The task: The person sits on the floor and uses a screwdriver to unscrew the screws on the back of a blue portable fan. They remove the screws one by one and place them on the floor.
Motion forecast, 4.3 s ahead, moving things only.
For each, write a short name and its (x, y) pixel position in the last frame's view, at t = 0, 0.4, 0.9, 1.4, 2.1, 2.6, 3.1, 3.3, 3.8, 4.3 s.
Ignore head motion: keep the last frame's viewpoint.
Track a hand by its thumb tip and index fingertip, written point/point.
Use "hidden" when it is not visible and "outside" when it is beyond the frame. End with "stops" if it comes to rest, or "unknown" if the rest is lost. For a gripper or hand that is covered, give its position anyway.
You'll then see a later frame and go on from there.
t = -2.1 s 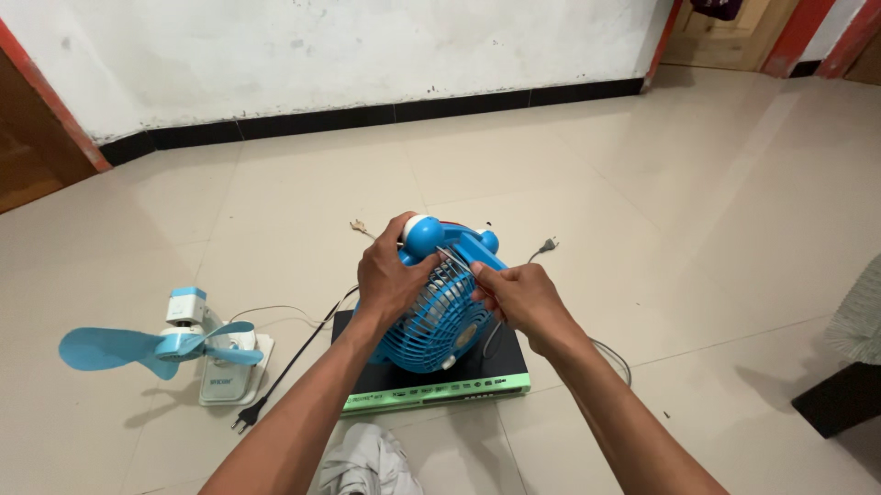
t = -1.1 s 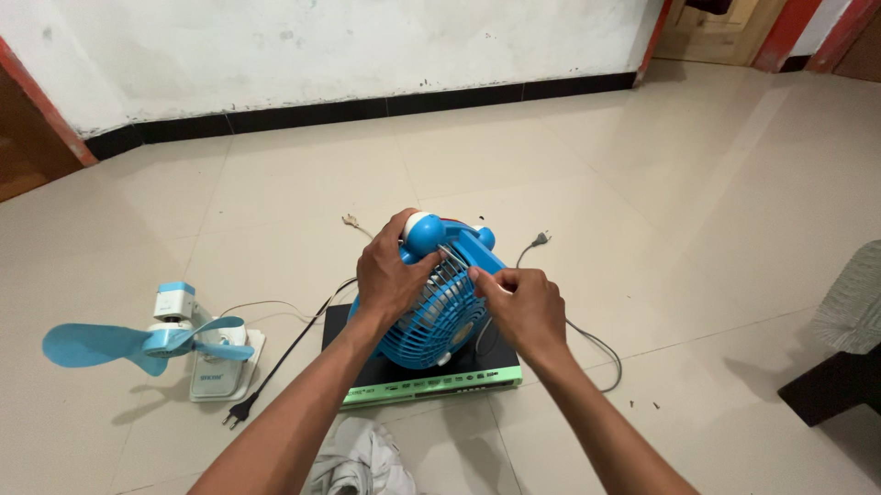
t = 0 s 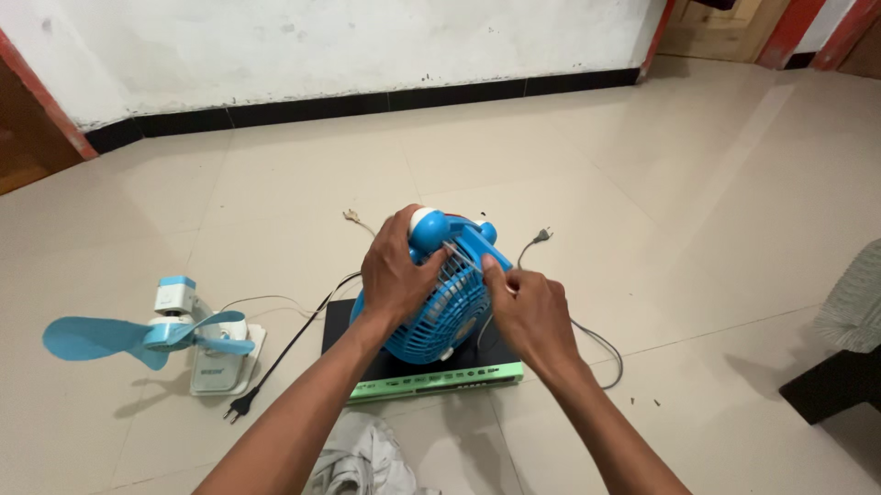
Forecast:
screwdriver with red and white handle: (486, 272) (487, 289) (477, 278) (479, 286) (477, 279) (474, 279) stops
right hand: (483, 268)/(493, 300) (487, 277)/(486, 303) (471, 281)/(487, 283) (481, 270)/(472, 293) (471, 272)/(487, 307) (468, 274)/(483, 307) (462, 280)/(484, 293) (474, 274)/(481, 298) (463, 280)/(483, 294) (462, 282)/(484, 296)

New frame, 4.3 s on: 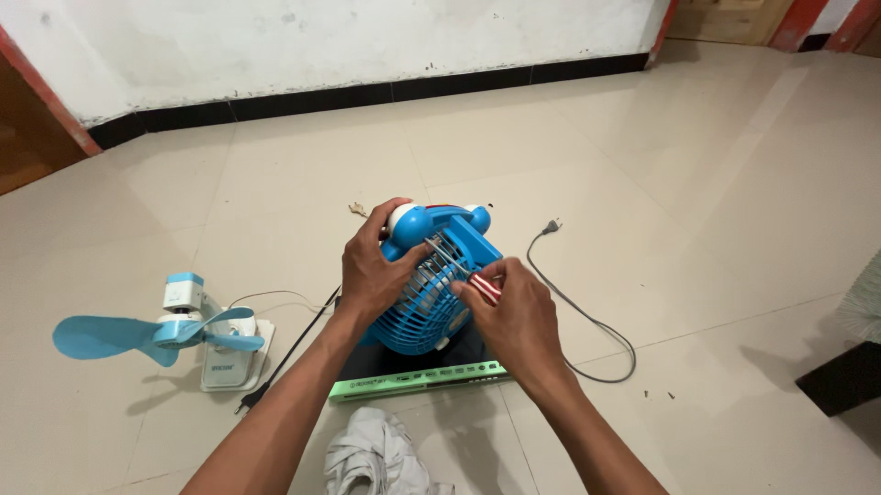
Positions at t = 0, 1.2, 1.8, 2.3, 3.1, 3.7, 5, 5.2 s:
right hand: (461, 277)/(484, 291) (464, 277)/(480, 298) (461, 279)/(479, 297) (461, 278)/(479, 301) (475, 288)/(490, 302) (477, 289)/(486, 301) (467, 280)/(486, 299) (461, 284)/(486, 286)

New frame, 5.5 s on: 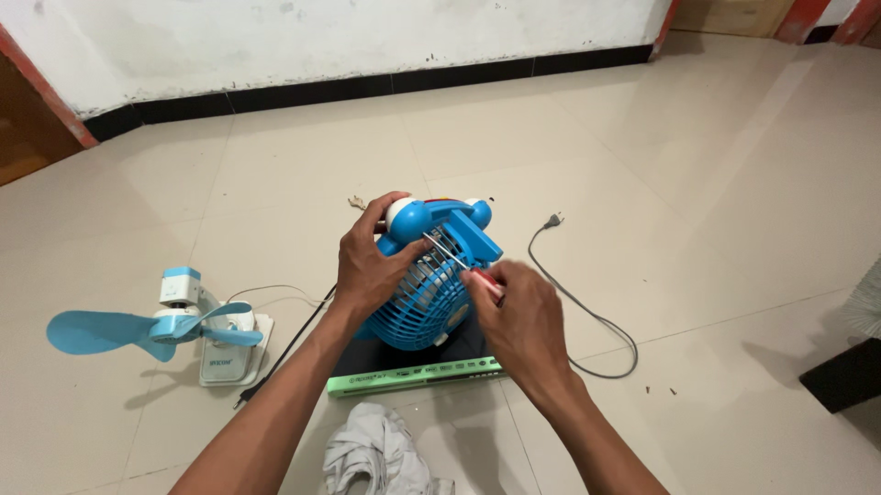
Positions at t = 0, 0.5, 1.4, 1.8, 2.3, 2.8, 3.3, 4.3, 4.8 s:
screwdriver with red and white handle: (469, 269) (471, 273) (471, 278) (477, 285) (527, 313) (675, 443) (662, 465) (668, 469) (653, 451)
left hand: (431, 242)/(407, 195) (434, 246)/(411, 197) (435, 246)/(410, 197) (433, 246)/(410, 198) (433, 243)/(408, 198) (440, 248)/(417, 199) (444, 250)/(419, 201) stops
right hand: (467, 276)/(488, 290) (466, 279)/(487, 294) (469, 276)/(483, 302) (473, 294)/(488, 302) (535, 325)/(543, 335) (675, 447)/(680, 469) (652, 467)/(660, 419) (666, 466)/(662, 410) (663, 454)/(647, 392)

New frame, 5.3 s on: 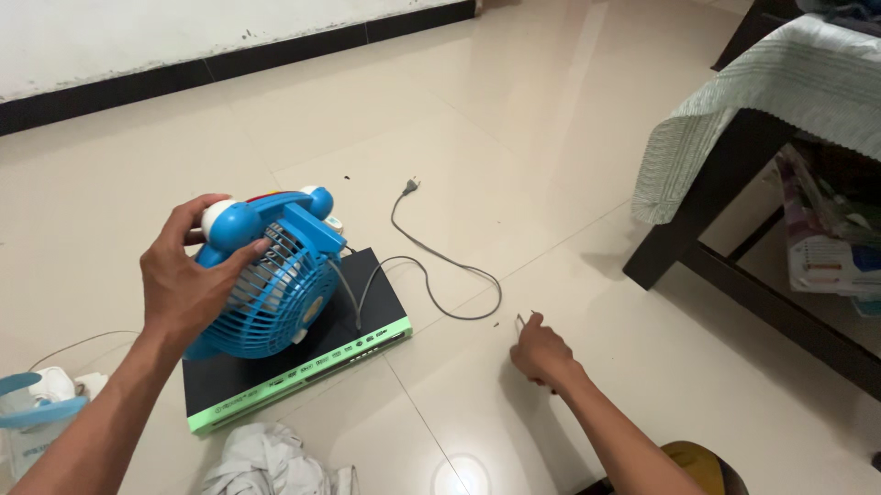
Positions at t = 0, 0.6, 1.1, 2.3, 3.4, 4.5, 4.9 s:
blue portable fan with round grille: (262, 278) (244, 281) (249, 278) (275, 262) (253, 287) stops
screwdriver with red and white handle: (538, 355) (452, 264) (311, 195) (233, 265) (266, 227) (286, 255) (292, 248)
left hand: (266, 245)/(226, 199) (218, 237)/(172, 198) (218, 242)/(173, 209) (254, 212)/(225, 184) (251, 215)/(207, 194) (247, 231)/(209, 192) (260, 236)/(223, 195)
right hand: (523, 351)/(542, 321) (439, 279)/(442, 281) (277, 221)/(308, 228) (226, 279)/(249, 261) (246, 237)/(268, 229) (273, 261)/(293, 267) (285, 250)/(294, 279)

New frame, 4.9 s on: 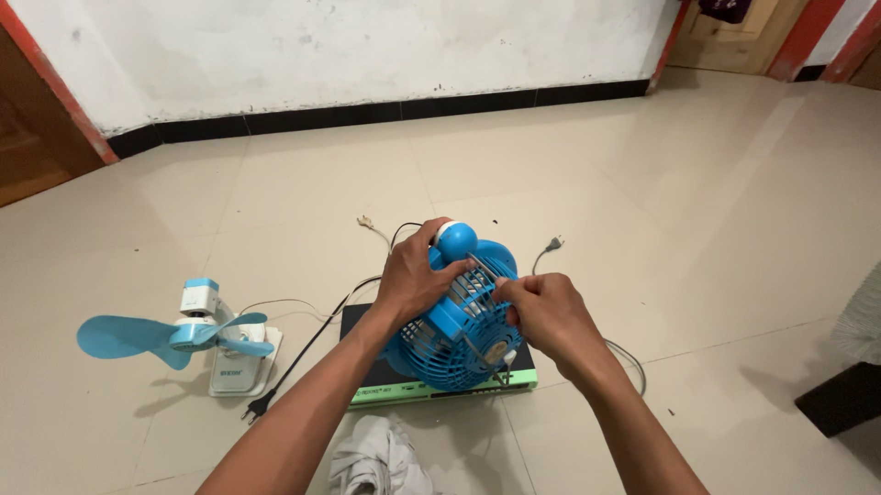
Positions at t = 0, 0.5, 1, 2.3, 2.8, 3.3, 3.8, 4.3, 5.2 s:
right hand: (501, 285)/(496, 312) (500, 283)/(505, 302) (498, 297)/(511, 300) (508, 280)/(514, 315) (501, 297)/(517, 298) (503, 278)/(521, 313) (508, 279)/(518, 311) (503, 295)/(520, 297) (504, 289)/(518, 302)

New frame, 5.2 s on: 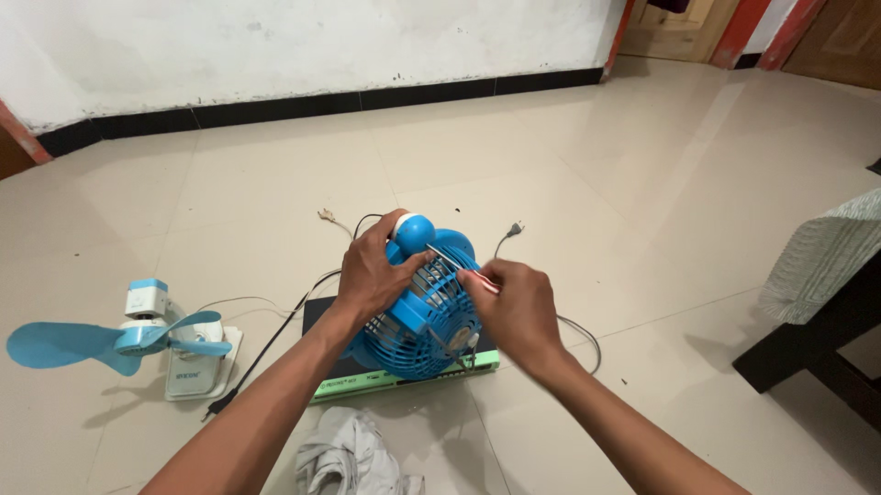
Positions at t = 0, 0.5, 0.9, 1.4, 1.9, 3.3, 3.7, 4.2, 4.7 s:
right hand: (460, 273)/(474, 285) (463, 267)/(479, 279) (472, 265)/(467, 292) (461, 284)/(477, 283) (477, 267)/(468, 296) (465, 271)/(464, 295) (460, 285)/(479, 288) (477, 268)/(464, 289) (462, 285)/(479, 287)

